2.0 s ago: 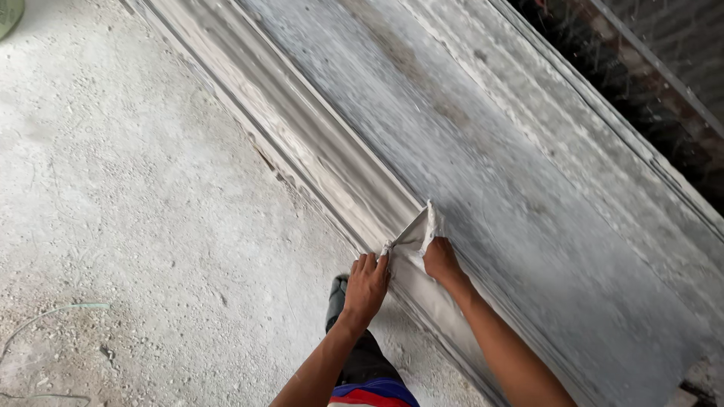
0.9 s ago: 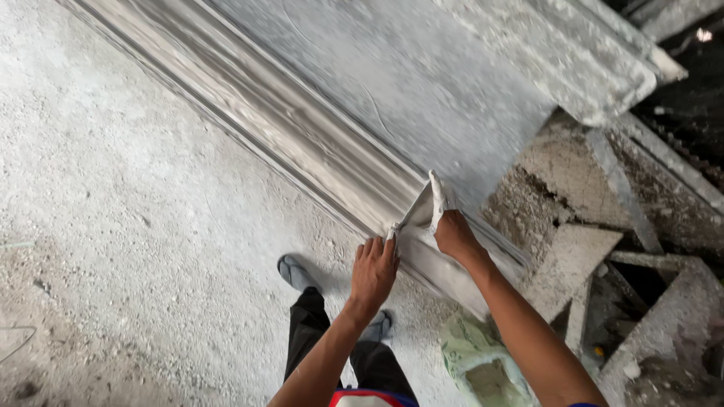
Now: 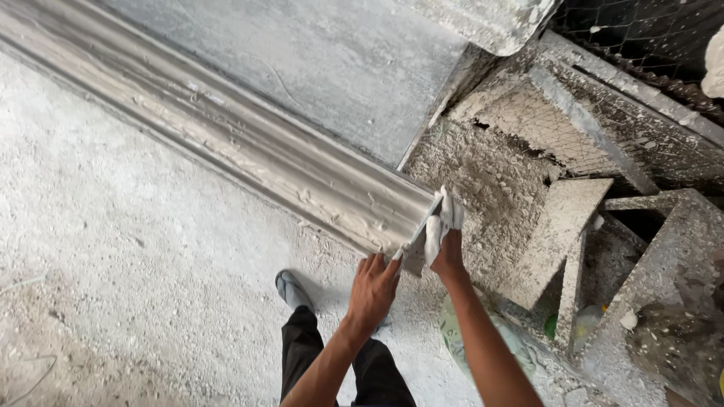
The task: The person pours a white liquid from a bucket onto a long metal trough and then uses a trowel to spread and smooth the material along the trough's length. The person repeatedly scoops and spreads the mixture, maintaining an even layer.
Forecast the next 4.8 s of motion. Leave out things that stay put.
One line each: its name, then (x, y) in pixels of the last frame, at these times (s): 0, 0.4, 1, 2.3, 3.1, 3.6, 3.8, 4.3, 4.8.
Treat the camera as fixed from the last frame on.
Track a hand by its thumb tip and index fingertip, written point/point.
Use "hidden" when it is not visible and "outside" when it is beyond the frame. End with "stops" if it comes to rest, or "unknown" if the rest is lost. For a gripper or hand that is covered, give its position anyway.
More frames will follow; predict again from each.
metal profile scraper: (421, 226) (434, 238) (455, 286) (422, 202) (300, 250) (291, 254) (280, 256) (191, 221) (52, 168)
left hand: (399, 272)/(401, 254) (406, 281)/(411, 260) (426, 321)/(432, 297) (425, 260)/(422, 246) (319, 294)/(309, 283) (309, 295)/(301, 283) (299, 296)/(290, 283) (211, 256)/(207, 249) (74, 203)/(69, 194)
right hand: (435, 217)/(447, 189) (465, 236)/(465, 208) (512, 189)/(508, 157) (509, 269)/(481, 253) (501, 204)/(487, 216) (453, 223)/(451, 231) (434, 212)/(434, 217) (358, 173)/(363, 172) (272, 120)/(275, 122)

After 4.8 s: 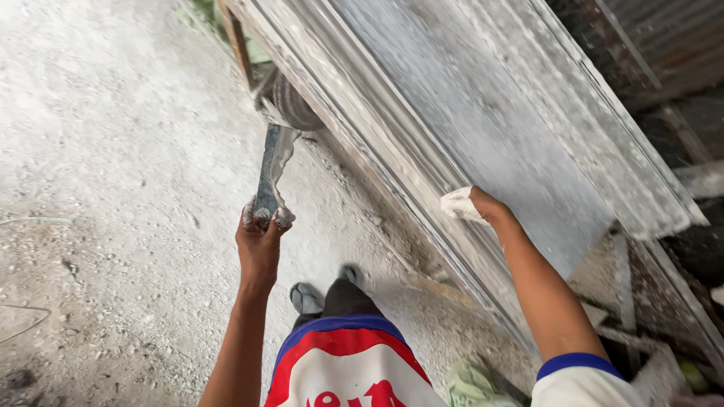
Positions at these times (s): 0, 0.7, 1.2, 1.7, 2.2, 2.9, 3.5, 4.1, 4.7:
metal profile scraper: (273, 170) (156, 19) outside outside outside outside outside outside outside
left hand: (279, 214)/(272, 199) (172, 59)/(167, 52) outside outside outside outside outside outside outside
right hand: (444, 206)/(439, 203) (321, 55)/(319, 57) outside outside outside outside outside outside outside

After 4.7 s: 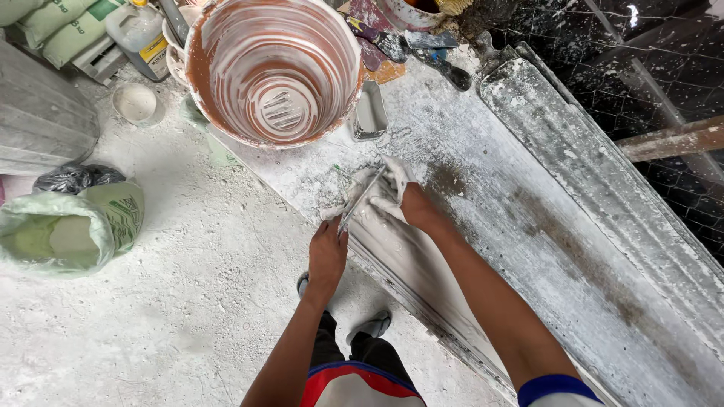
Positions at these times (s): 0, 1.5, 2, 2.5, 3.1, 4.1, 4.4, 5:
metal profile scraper: (362, 197) (389, 219) (432, 258) (509, 335) outside outside outside outside
left hand: (344, 232)/(339, 213) (376, 270)/(370, 247) (418, 307)/(412, 284) (495, 380)/(490, 361) outside outside outside outside
right hand: (374, 200)/(386, 157) (408, 228)/(418, 191) (424, 281)/(454, 227) (503, 360)/(526, 313) outside/(602, 399) outside outside outside

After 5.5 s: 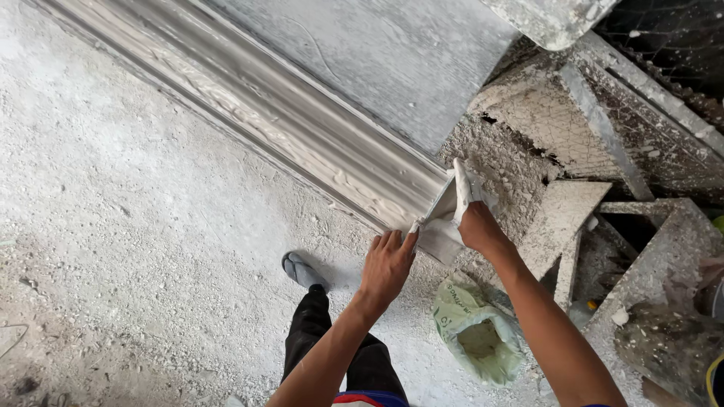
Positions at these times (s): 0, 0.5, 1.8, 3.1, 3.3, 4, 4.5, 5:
metal profile scraper: (437, 201) (465, 239) (466, 182) (254, 172) (172, 135) outside outside outside
left hand: (414, 249)/(413, 231) (434, 282)/(441, 263) (454, 232)/(446, 204) (261, 223)/(244, 201) (182, 183)/(168, 164) outside outside outside
right hand: (439, 215)/(462, 161) (499, 244)/(490, 207) (633, 220)/(618, 219) (391, 146)/(388, 158) (331, 105)/(334, 120) outside/(145, 4) outside outside

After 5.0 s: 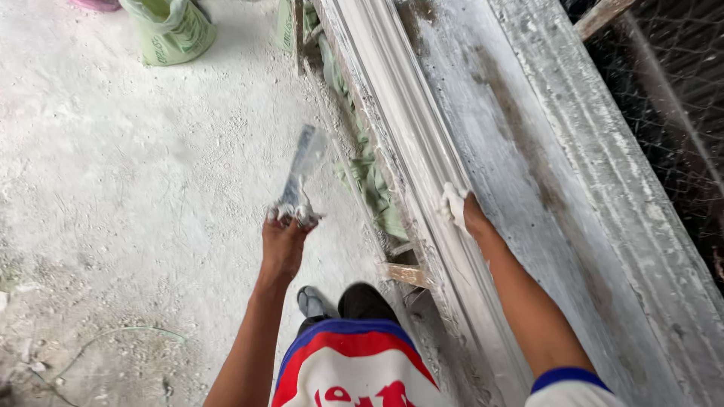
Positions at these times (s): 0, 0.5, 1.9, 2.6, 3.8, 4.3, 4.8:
metal profile scraper: (302, 167) (264, 28) outside outside outside outside outside
left hand: (299, 216)/(296, 204) (264, 61)/(259, 53) outside outside outside outside outside
right hand: (446, 185)/(444, 204) (392, 38)/(387, 51) outside outside outside outside outside

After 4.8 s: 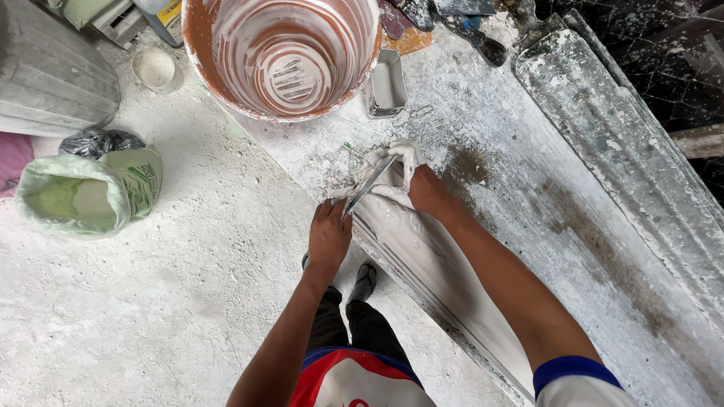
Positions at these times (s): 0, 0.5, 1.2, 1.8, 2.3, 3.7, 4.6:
metal profile scraper: (371, 182) (369, 171) (371, 176) (397, 203) (428, 235) (582, 375) outside
left hand: (348, 217)/(345, 197) (352, 219)/(346, 199) (360, 222)/(350, 200) (386, 254)/(379, 229) (412, 284)/(408, 260) outside outside
right hand: (377, 190)/(391, 152) (402, 176)/(388, 129) (404, 177)/(385, 135) (419, 213)/(423, 172) (421, 258)/(449, 202) (577, 373)/(578, 358) outside

